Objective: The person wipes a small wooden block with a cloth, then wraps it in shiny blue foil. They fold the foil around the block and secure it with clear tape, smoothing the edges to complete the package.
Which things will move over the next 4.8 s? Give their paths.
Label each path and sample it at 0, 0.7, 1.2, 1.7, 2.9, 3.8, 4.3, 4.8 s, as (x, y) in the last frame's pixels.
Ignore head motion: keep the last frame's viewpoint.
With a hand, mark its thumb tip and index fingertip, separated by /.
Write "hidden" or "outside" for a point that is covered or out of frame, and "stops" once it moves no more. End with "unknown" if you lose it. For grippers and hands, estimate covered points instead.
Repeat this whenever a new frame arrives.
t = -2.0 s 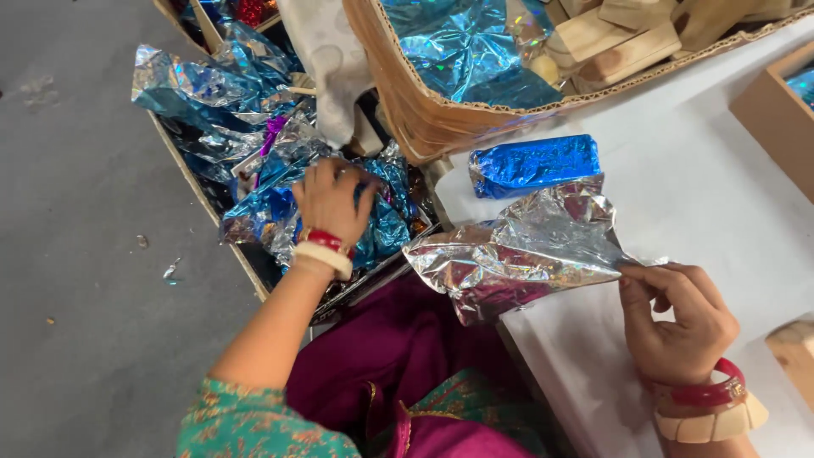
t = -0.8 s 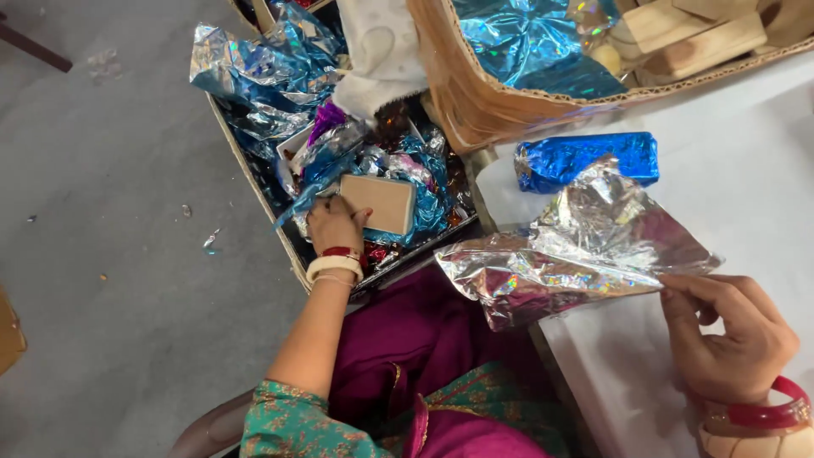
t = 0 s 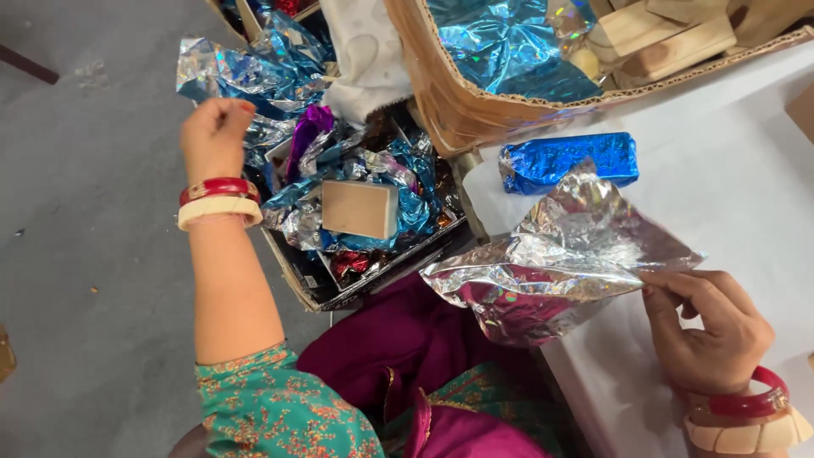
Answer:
blue and silver foil sheet: (557, 261) (547, 276) (543, 279) (534, 282) (537, 288) (655, 344) outside outside
purple foil scrap: (309, 132) (238, 117) (302, 130) (385, 152) hidden hidden hidden hidden
left hand: (251, 107)/(252, 106) (225, 123)/(241, 106) (285, 136)/(287, 119) (410, 198)/(405, 163) (434, 184)/(429, 169) (743, 314)/(769, 311) outside outside
right hand: (652, 278)/(655, 272) (658, 285)/(661, 281) (646, 291)/(646, 285) (645, 289)/(653, 287) (650, 294)/(652, 286) outside outside outside

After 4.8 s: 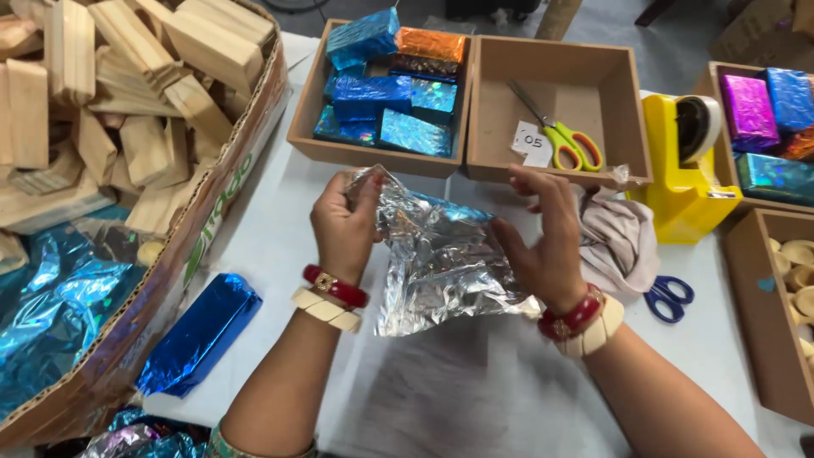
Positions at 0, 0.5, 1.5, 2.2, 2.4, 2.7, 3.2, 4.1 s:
blue and silver foil sheet: (443, 258) (443, 251) (412, 274) (441, 275) (441, 283) (422, 279) (447, 251) (453, 277)
small wooden block: (485, 251) (485, 251) (485, 251) (513, 265) (532, 215) (463, 265) (451, 281) (453, 285)
left hand: (375, 179)/(380, 177) (367, 183)/(363, 192) (426, 315)/(430, 296) (393, 264)/(397, 229) (400, 254)/(403, 225) (425, 247)/(429, 227) (405, 231)/(413, 202) (427, 256)/(424, 247)
right hand: (497, 218)/(515, 169) (417, 315)/(398, 288) (434, 349)/(422, 346) (498, 320)/(477, 233) (534, 255)/(539, 192) (475, 308)/(459, 234) (457, 321)/(443, 256) (476, 292)/(463, 229)

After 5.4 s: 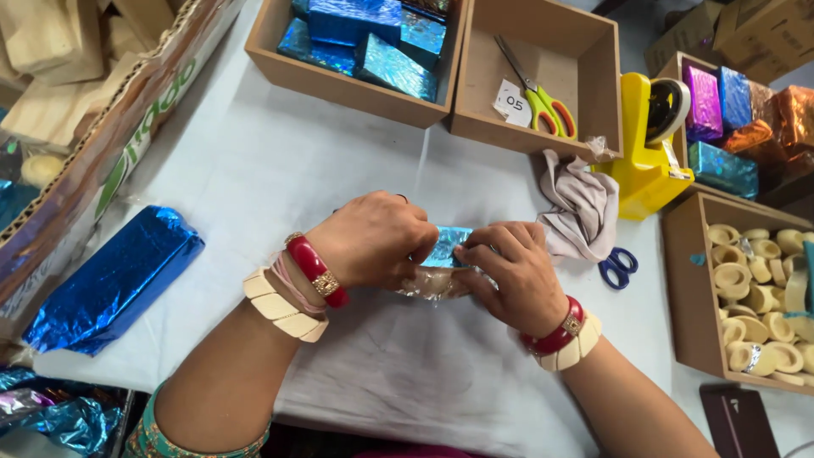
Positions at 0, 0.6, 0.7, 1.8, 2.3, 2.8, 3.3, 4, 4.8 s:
blue and silver foil sheet: (441, 254) (450, 252) (451, 252) (472, 241) (481, 238) (450, 192) (447, 205) (427, 231) (435, 264)
small wooden block: hidden hidden hidden hidden hidden (452, 238) (460, 195) (456, 234) (435, 240)
left hand: (411, 278)/(410, 259) (419, 287)/(427, 247) (411, 281)/(419, 253) (437, 251)/(442, 248) (433, 255)/(446, 240) (380, 180)/(368, 174) (386, 187)/(377, 174) (362, 226)/(374, 237) (393, 279)/(408, 218)
right hand: (459, 276)/(459, 253) (478, 267)/(479, 253) (479, 268)/(479, 254) (511, 252)/(507, 226) (586, 211)/(594, 205) (466, 264)/(474, 213) (458, 219)/(500, 195) (475, 298)/(470, 284) (471, 259)/(471, 230)

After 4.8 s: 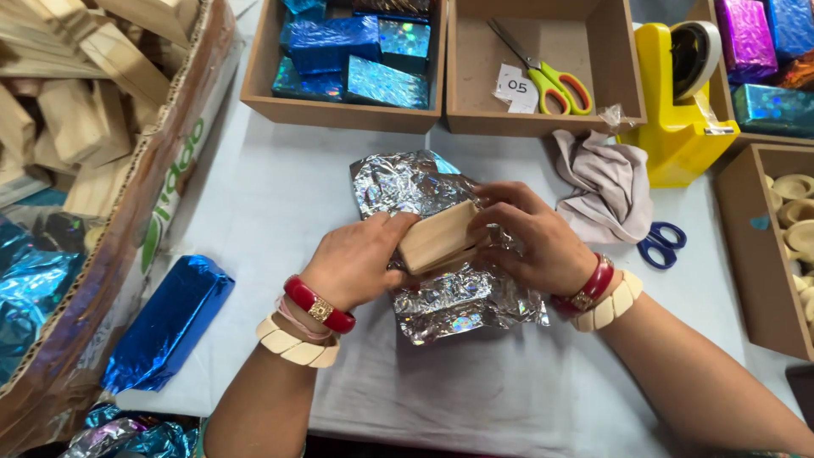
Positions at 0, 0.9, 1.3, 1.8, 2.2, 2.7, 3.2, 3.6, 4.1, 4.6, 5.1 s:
blue and silver foil sheet: (445, 261) (443, 254) (442, 239) (450, 267) (461, 260) (466, 265) (462, 259) (465, 275) stops
small wooden block: (443, 237) (445, 239) (444, 243) (449, 254) hidden hidden hidden hidden hidden hidden hidden
left hand: (407, 281)/(413, 217) (409, 213)/(375, 164) (383, 179)/(369, 175) (393, 260)/(394, 247) (427, 288)/(444, 254) (413, 286)/(422, 286) (428, 278)/(450, 256) (432, 271)/(438, 272) (460, 267)/(448, 207) (441, 275)/(443, 220) (442, 275)/(443, 219)
right hand: (481, 252)/(475, 222) (485, 260)/(470, 207) (483, 262)/(469, 210) (493, 252)/(509, 199) (494, 257)/(480, 249) (501, 274)/(480, 268) (476, 277)/(465, 267) (478, 282)/(470, 272) (482, 284)/(459, 278) (544, 201)/(537, 196) (516, 214)/(521, 218)

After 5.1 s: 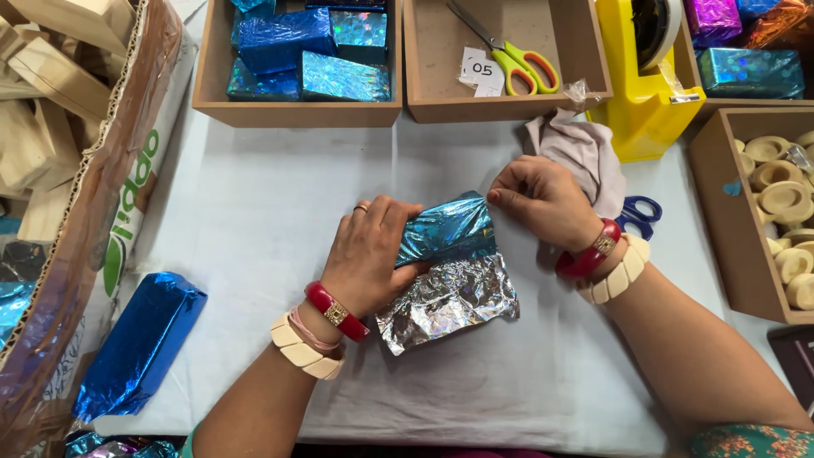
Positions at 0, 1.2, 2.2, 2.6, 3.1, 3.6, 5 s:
blue and silver foil sheet: (445, 261) (441, 266) (426, 257) (433, 262) (435, 248) (438, 252) (431, 249)
left hand: (423, 265)/(418, 208) (414, 274)/(412, 205) (362, 250)/(360, 263) (402, 243)/(395, 219) (422, 261)/(413, 202) (421, 259)/(415, 202) (408, 261)/(398, 202)
right hand: (492, 196)/(498, 199) (449, 263)/(431, 205) (449, 260)/(433, 205) (447, 260)/(433, 207) (445, 259)/(429, 204) (444, 258)/(432, 200) (702, 62)/(695, 64)

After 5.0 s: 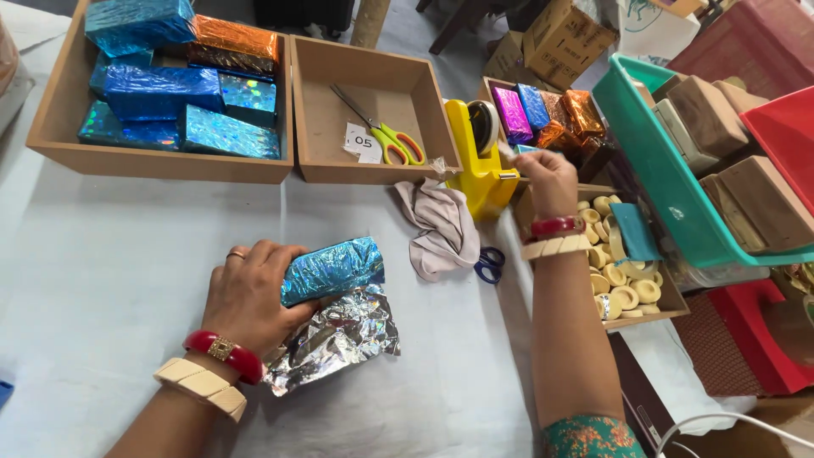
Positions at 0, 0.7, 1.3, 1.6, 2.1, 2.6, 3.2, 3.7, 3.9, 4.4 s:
blue and silver foil sheet: (334, 295) (334, 285) (323, 261) (325, 258) (329, 256) (334, 258) (335, 259) (341, 259) (329, 259) (315, 262)
piece of clear tape: (507, 155) (504, 184) hidden hidden hidden hidden hidden hidden hidden hidden
left hand: (311, 308)/(302, 249) (311, 298)/(297, 249) (314, 283)/(290, 241) (319, 278)/(291, 240) (323, 281)/(297, 241) (328, 280)/(298, 238) (331, 277)/(296, 235) (335, 277)/(301, 234) (320, 276)/(286, 231) (299, 281)/(273, 231)
right hand: (520, 157)/(517, 158) (504, 189)/(503, 196) (349, 274)/(340, 273) (347, 269)/(342, 272) (345, 267)/(347, 274) (346, 267)/(360, 278) (358, 278)/(367, 288) (370, 279)/(351, 268) (368, 288)/(341, 266) (355, 313)/(344, 307)

